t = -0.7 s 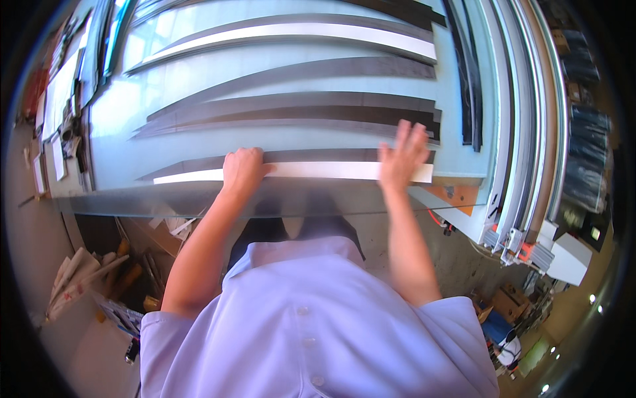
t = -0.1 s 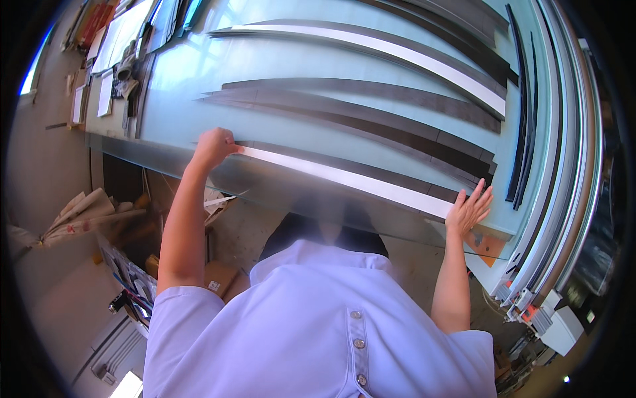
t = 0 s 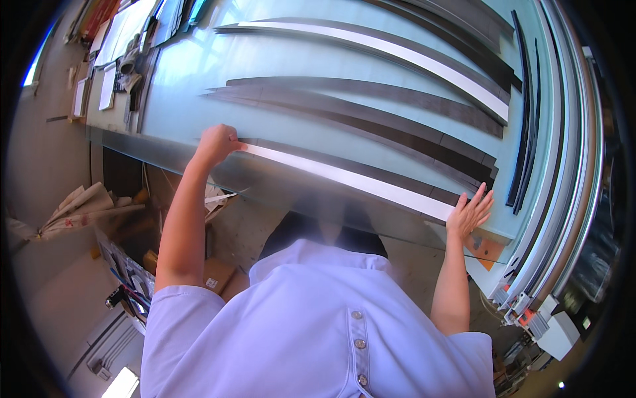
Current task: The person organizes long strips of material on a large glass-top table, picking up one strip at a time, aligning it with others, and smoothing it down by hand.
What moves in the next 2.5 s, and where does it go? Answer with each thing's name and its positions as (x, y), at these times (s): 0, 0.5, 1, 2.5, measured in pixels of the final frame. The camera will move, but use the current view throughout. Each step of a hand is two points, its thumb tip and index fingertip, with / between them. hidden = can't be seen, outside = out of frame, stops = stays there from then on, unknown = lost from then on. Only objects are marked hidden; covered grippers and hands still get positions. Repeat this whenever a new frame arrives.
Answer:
left hand: (244, 147)/(232, 146) (221, 142)/(207, 132) (317, 136)/(305, 111) (342, 203)/(358, 164)
right hand: (465, 194)/(485, 184) (467, 194)/(486, 185) (399, 164)/(419, 144) (411, 217)/(421, 187)

